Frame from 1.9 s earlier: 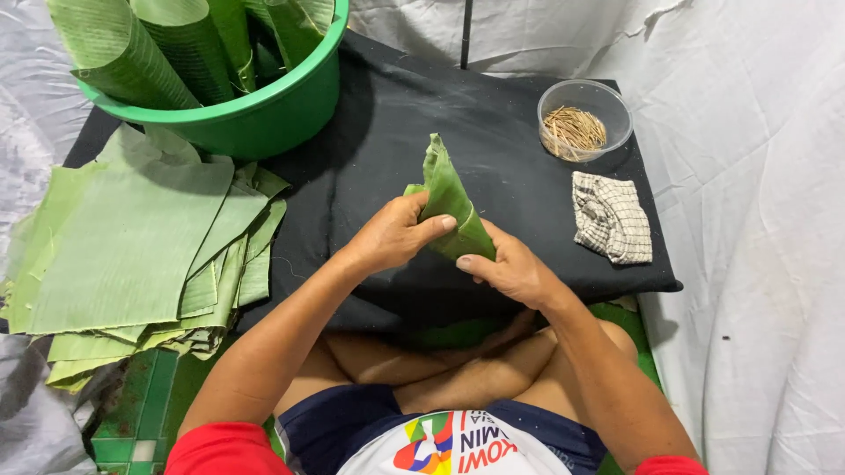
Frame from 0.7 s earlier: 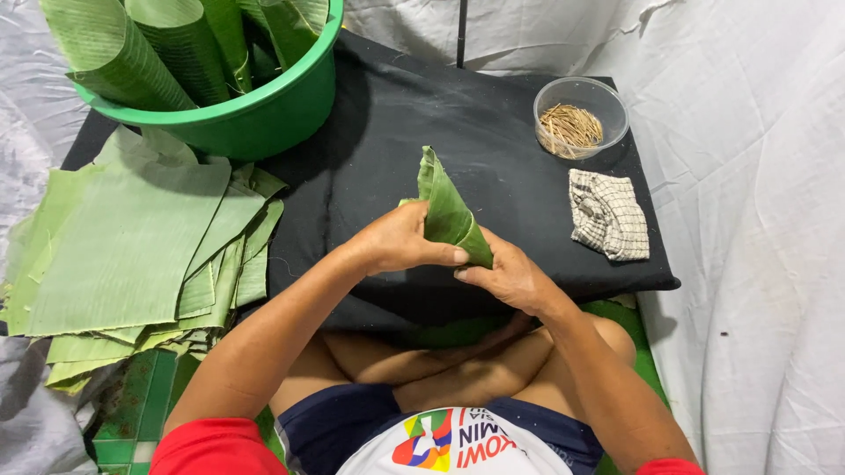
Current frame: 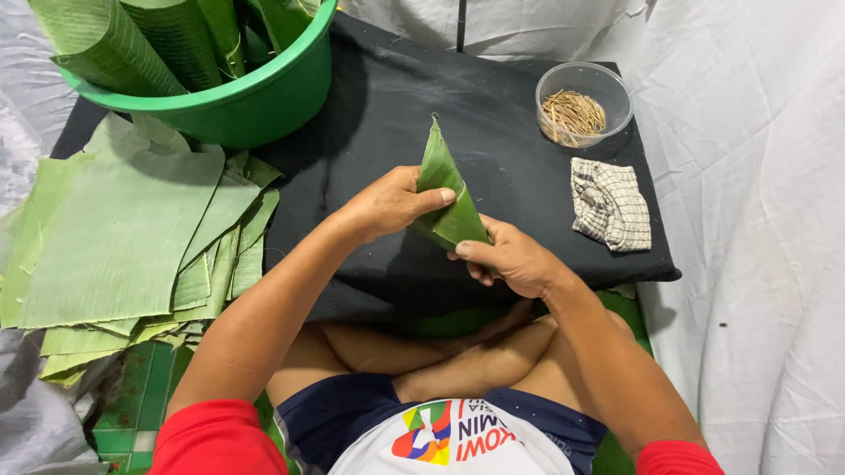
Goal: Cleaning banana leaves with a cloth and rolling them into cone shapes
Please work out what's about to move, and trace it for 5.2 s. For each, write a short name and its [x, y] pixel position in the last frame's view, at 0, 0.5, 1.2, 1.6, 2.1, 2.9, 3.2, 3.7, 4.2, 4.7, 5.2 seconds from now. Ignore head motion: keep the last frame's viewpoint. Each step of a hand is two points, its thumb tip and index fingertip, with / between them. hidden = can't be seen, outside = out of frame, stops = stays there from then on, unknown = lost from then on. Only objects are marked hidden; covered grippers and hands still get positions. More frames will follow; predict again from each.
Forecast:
rolled banana leaf cone: [448, 198] [448, 192] [473, 168] [492, 145] [494, 153] [490, 151] [490, 152] [488, 152] [478, 148] [454, 153] [431, 171]
thin wooden toothpick: hidden hidden hidden hidden hidden hidden [566, 78] [545, 102] [519, 131] [487, 167] [467, 188]
left hand: [448, 199]/[450, 199] [451, 222]/[445, 199] [490, 190]/[477, 176] [505, 156]/[491, 147] [500, 160]/[491, 152] [497, 161]/[488, 152] [496, 161]/[487, 152] [495, 161]/[485, 152] [487, 158]/[477, 147] [465, 171]/[452, 156] [445, 193]/[432, 178]
right hand: [460, 249]/[453, 229] [456, 257]/[452, 217] [522, 200]/[524, 172] [598, 98]/[592, 89] [569, 114]/[567, 114] [567, 99]/[565, 100] [575, 96]/[572, 85] [590, 110]/[579, 114] [582, 98]/[582, 91] [498, 184]/[495, 175] [479, 203]/[474, 194]

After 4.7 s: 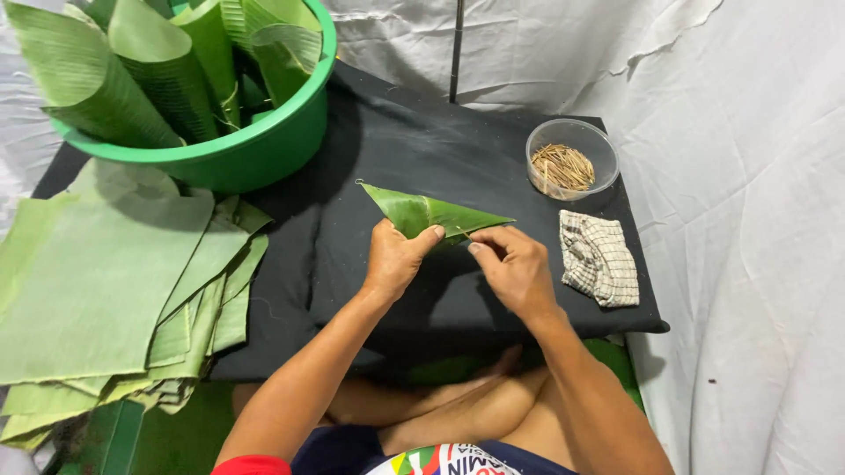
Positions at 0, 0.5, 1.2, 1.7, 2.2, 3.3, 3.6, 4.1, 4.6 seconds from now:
rolled banana leaf cone: [430, 215] [407, 234] [403, 243] [402, 248] [411, 251] [417, 257] [397, 240] [404, 254] [424, 229]
thin wooden toothpick: [462, 232] [442, 255] [437, 262] [433, 264] [429, 265] [434, 271] [426, 271] [428, 283] [438, 267]
left hand: [441, 234]/[428, 217] [421, 257]/[408, 240] [427, 265]/[413, 246] [428, 263]/[412, 242] [408, 248]/[404, 252] [430, 264]/[416, 252] [422, 259]/[409, 239] [390, 234]/[382, 198] [354, 210]/[331, 178]
right hand: [474, 249]/[470, 241] [454, 271]/[449, 262] [445, 275]/[441, 264] [438, 275]/[433, 263] [438, 281]/[437, 268] [442, 274]/[445, 266] [452, 261]/[475, 230] [442, 287]/[441, 258] [452, 273]/[450, 249]

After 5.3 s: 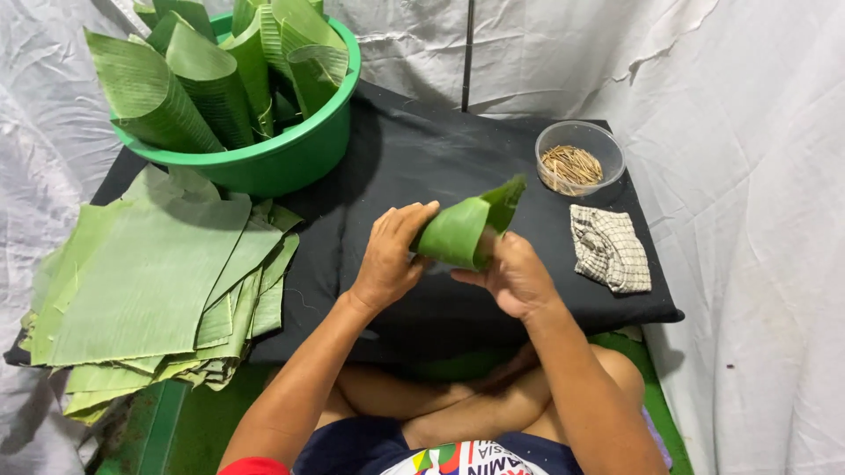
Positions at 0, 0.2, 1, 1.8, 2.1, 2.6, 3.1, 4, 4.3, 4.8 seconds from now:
rolled banana leaf cone: [461, 231] [462, 245] [457, 266] [456, 271] [461, 253] [459, 250] [464, 274] [459, 230] [447, 210] [448, 207]
left hand: [429, 255]/[436, 204] [429, 267]/[448, 215] [428, 296]/[447, 241] [431, 318]/[448, 277] [438, 293]/[430, 211] [430, 264]/[430, 214] [433, 294]/[448, 241] [448, 268]/[438, 211] [432, 245]/[438, 223] [441, 238]/[447, 229]
right hand: [480, 234]/[466, 230] [462, 257]/[462, 244] [482, 247]/[485, 229] [478, 266]/[464, 230] [483, 243]/[474, 226] [483, 238]/[484, 229] [483, 245]/[473, 235] [497, 207]/[492, 205] [470, 235]/[485, 186] [451, 241]/[461, 221]

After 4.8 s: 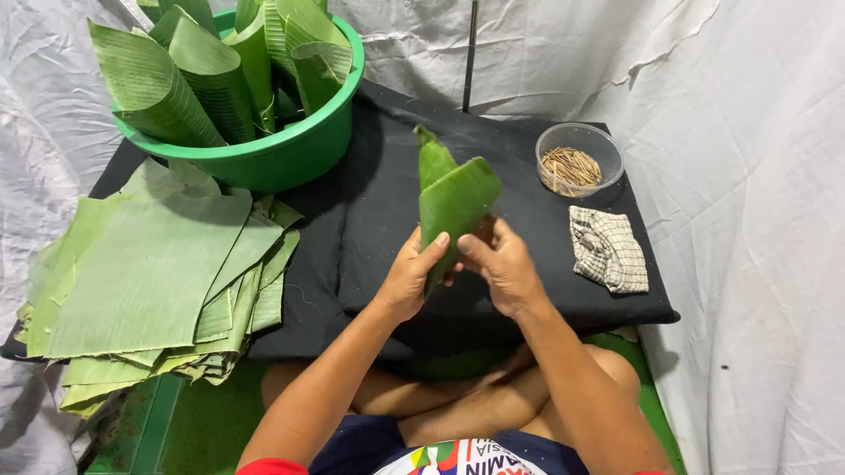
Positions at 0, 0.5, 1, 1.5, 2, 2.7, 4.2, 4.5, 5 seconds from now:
rolled banana leaf cone: [453, 205] [464, 215] [467, 196] [469, 207] [465, 212] [449, 216] [473, 233] [466, 236] [458, 229]
thin wooden toothpick: hidden hidden hidden hidden hidden hidden [457, 265] [446, 269] [434, 259]
left hand: [446, 235]/[451, 227] [467, 263]/[462, 241] [459, 252]/[452, 225] [459, 276]/[444, 230] [462, 265]/[430, 215] [444, 245]/[420, 203] [440, 249]/[442, 225] [437, 227]/[439, 209] [423, 220]/[428, 212]
right hand: [456, 238]/[466, 218] [480, 215]/[480, 230] [458, 235]/[469, 227] [489, 205]/[499, 232] [462, 224]/[477, 224] [491, 213]/[492, 205] [485, 225]/[493, 214] [469, 237]/[477, 228] [474, 231]/[481, 218]

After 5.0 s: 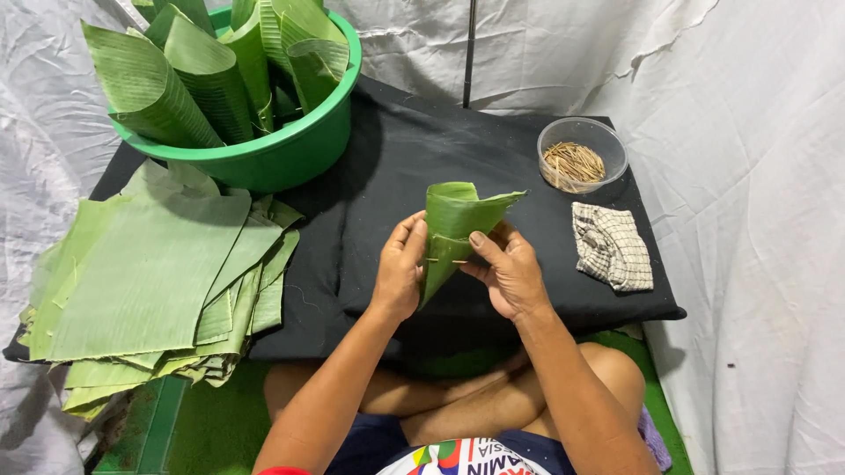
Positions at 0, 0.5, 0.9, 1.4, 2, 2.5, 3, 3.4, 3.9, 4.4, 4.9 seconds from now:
rolled banana leaf cone: [457, 231] [456, 227] [447, 213] [427, 234] [465, 274] [485, 270] [469, 229] [444, 223] [391, 173] [289, 30] [269, 3]
thin wooden toothpick: [433, 261] [457, 258] [446, 252] hidden hidden hidden hidden hidden hidden hidden hidden
left hand: [422, 221]/[427, 213] [433, 234]/[430, 215] [422, 225]/[412, 196] [416, 249]/[411, 209] [428, 264]/[436, 239] [442, 263]/[445, 233] [435, 255]/[420, 211] [402, 250]/[386, 205] [339, 214]/[293, 145] [220, 56]/outside [203, 5]/outside
right hand: [473, 233]/[480, 219] [469, 238]/[477, 221] [460, 239]/[468, 215] [441, 264]/[451, 232] [457, 265]/[464, 232] [463, 271]/[468, 231] [477, 259]/[473, 236] [442, 261]/[441, 232] [368, 211]/[370, 175] [255, 59]/[246, 18] [234, 9]/outside

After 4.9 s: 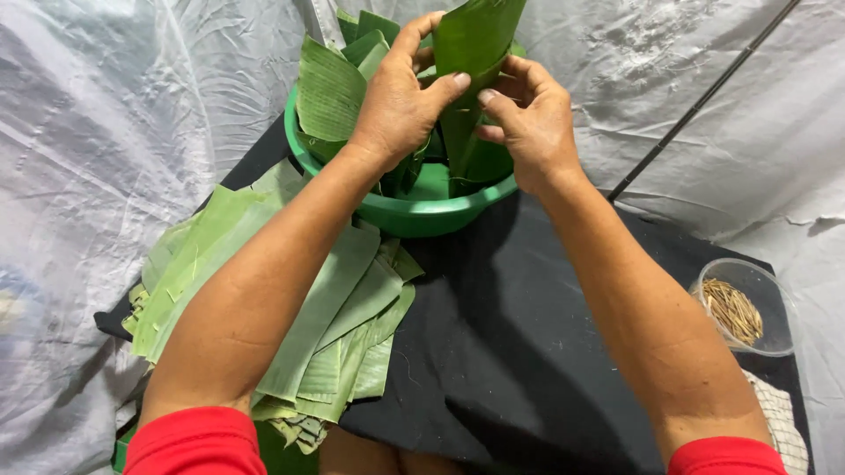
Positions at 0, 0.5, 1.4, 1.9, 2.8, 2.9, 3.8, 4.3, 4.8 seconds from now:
rolled banana leaf cone: [471, 66] [465, 63] [467, 71] [462, 121] stops
flat banana leaf sheet: [281, 303] [281, 303] [281, 303] [281, 303] [281, 303] [281, 303] [311, 298] [321, 301] [418, 341]
left hand: [458, 87]/[446, 17] [452, 86]/[433, 51] [451, 96]/[435, 77] [451, 118]/[451, 61] [246, 270]/[221, 247] [245, 276]/[205, 249] [282, 294]/[258, 262] [289, 285]/[249, 241] [357, 337]/[349, 309]
right hand: [486, 98]/[491, 60] [473, 107]/[476, 66] [478, 99]/[507, 51] [484, 119]/[481, 86] [350, 332]/[362, 306] [346, 332]/[361, 310] [345, 324]/[356, 312] [359, 332]/[376, 310] [478, 364]/[479, 342]

